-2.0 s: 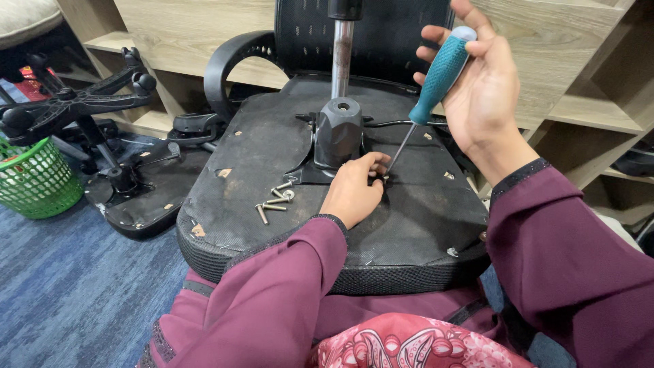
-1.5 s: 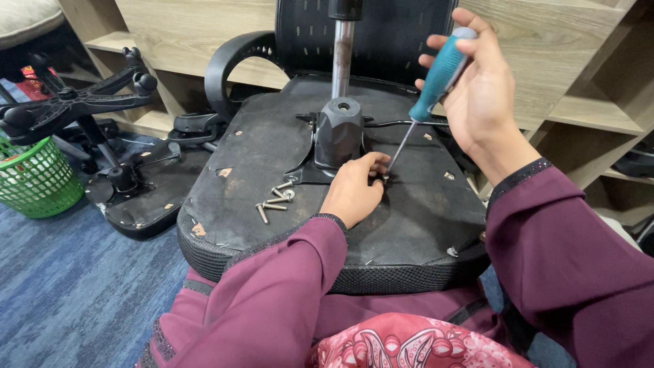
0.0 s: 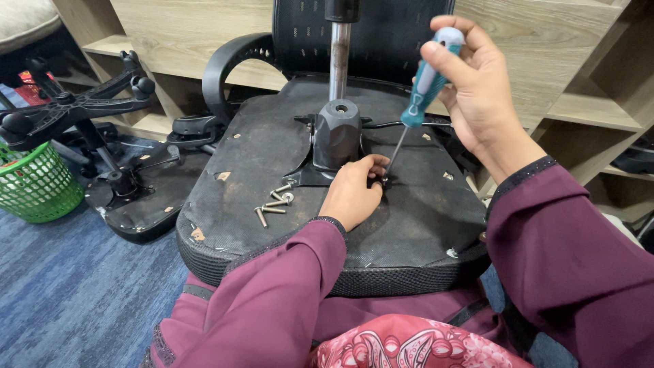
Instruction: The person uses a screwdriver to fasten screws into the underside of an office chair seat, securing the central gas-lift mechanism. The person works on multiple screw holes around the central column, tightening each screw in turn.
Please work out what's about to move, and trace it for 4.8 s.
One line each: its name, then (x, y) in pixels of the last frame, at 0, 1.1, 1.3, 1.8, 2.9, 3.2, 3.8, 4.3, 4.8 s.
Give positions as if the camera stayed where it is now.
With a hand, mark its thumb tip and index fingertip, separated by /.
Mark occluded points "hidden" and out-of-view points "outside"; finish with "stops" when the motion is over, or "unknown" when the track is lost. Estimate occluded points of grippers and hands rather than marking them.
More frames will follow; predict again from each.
teal and grey screwdriver: (419, 102) (422, 104) (429, 107) (419, 104) (414, 103) (408, 104) (417, 105) (405, 100) (410, 97)
left hand: (376, 183)/(386, 163) (376, 183)/(385, 163) (376, 184)/(386, 162) (376, 184)/(386, 163) (386, 185)/(386, 163) (387, 185)/(385, 164) (383, 185)/(385, 168) (379, 195)/(372, 149) (379, 198)/(376, 158)
right hand: (426, 49)/(434, 22) (460, 53)/(450, 11) (429, 47)/(464, 6) (446, 37)/(454, 16) (440, 51)/(433, 16) (416, 63)/(430, 25) (404, 65)/(442, 27) (432, 48)/(423, 17) (439, 53)/(426, 17)

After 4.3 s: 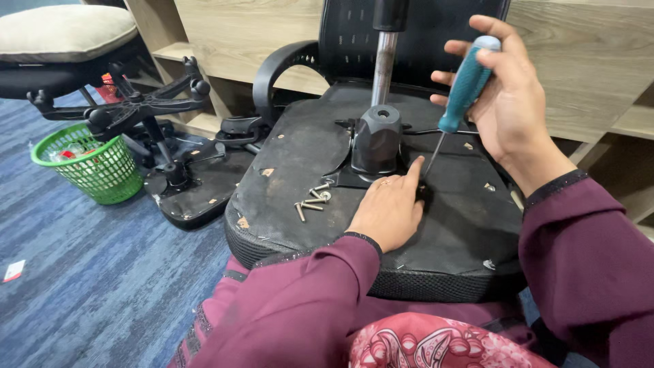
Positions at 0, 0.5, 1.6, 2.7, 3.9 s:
teal and grey screwdriver: (455, 110) (460, 107) (465, 109) stops
left hand: (419, 204)/(416, 157) (419, 206)/(419, 166) (419, 207)/(418, 163) (431, 208)/(420, 162) (432, 207)/(423, 163)
right hand: (489, 60)/(480, 29) (495, 64)/(483, 28) (502, 56)/(495, 28) (500, 64)/(492, 27) (503, 65)/(497, 29)

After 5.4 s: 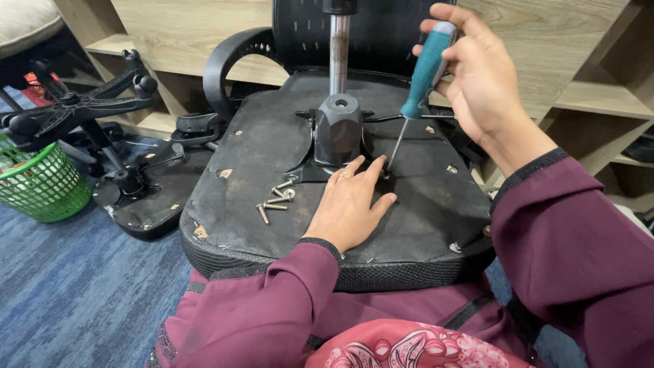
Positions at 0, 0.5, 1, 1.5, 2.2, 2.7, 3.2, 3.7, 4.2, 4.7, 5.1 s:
right hand: (448, 53)/(437, 14) (454, 39)/(440, 10) (451, 40)/(444, 11) (456, 38)/(444, 12) (437, 46)/(428, 10) (439, 41)/(432, 16) (467, 42)/(443, 8) (446, 38)/(467, 5) (413, 55)/(432, 22) (407, 50)/(421, 12) (411, 57)/(421, 20)

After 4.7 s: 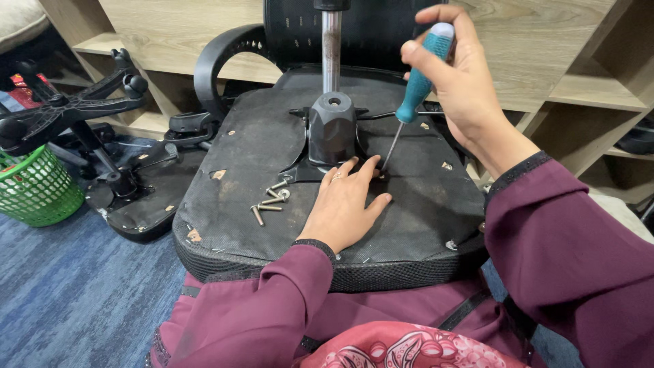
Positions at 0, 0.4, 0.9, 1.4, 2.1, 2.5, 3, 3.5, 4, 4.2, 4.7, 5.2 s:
teal and grey screwdriver: (413, 97) (407, 97) (405, 96) (400, 96) (398, 94) (407, 96) (407, 97) (405, 95) (408, 94) (410, 96) (411, 95) (416, 99)
silver screw: (278, 185) (278, 185) (278, 185) (278, 185) (278, 185) (278, 185) (278, 185) (278, 185) (278, 185) (278, 185) (281, 175) (284, 166)
left hand: (387, 198)/(373, 157) (386, 197)/(373, 156) (387, 197)/(373, 157) (385, 197)/(373, 159) (386, 196)/(373, 158) (385, 196)/(372, 158) (386, 196)/(372, 158) (386, 196)/(373, 158) (386, 197)/(382, 174) (373, 190)/(373, 179) (285, 175)/(288, 171) (278, 163)/(283, 158)
right hand: (402, 46)/(415, 7) (405, 53)/(415, 15) (408, 48)/(411, 20) (397, 61)/(411, 22) (416, 54)/(413, 21) (407, 56)/(417, 17) (410, 50)/(421, 13) (420, 41)/(415, 18) (429, 51)/(417, 11) (401, 61)/(415, 26) (410, 56)/(419, 20) (434, 64)/(422, 19)

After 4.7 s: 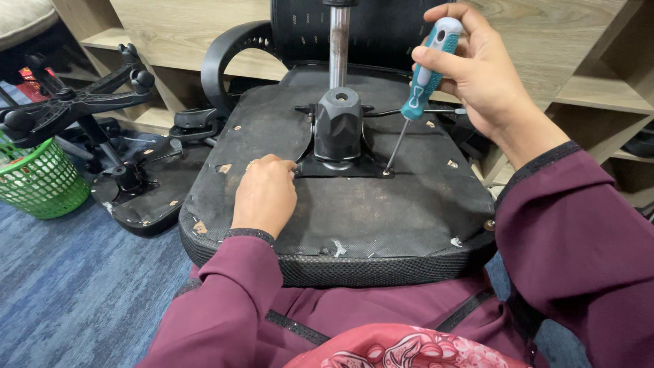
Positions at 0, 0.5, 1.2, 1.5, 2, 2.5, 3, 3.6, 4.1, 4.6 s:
teal and grey screwdriver: (419, 95) (424, 100) (430, 92) (433, 93) (357, 76) (310, 82) (308, 82) (299, 83) (308, 82) (302, 81)
silver screw: (286, 172) (289, 164) (299, 167) (299, 162) (302, 162) (305, 162) (306, 164) (289, 166) stops
left hand: (291, 173)/(293, 169) (284, 162)/(289, 156) (297, 160)/(294, 153) (298, 162)/(296, 157) (300, 164)/(296, 158) (305, 165)/(303, 157) (305, 166)/(306, 159) (301, 166)/(307, 157) (310, 171)/(307, 156) (310, 171)/(309, 158)
right hand: (419, 56)/(429, 21) (443, 65)/(432, 19) (442, 63)/(451, 19) (445, 58)/(465, 16) (363, 33)/outside (303, 36)/outside (297, 40)/outside (314, 14)/outside (294, 24)/outside (311, 7)/outside

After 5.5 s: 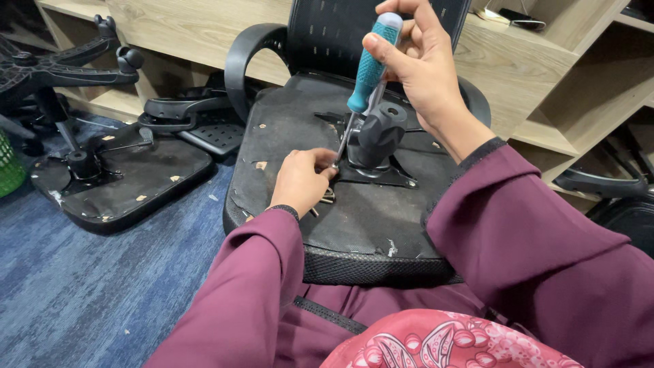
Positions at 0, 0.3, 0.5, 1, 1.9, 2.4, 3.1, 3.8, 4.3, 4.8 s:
right hand: (367, 37)/(377, 9) (378, 28)/(377, 6) (366, 35)/(373, 3) (366, 40)/(365, 3) (375, 40)/(379, 11) (374, 42)/(375, 10) (390, 38)/(379, 6) (385, 38)/(387, 9) (378, 41)/(389, 10) (375, 41)/(381, 11)

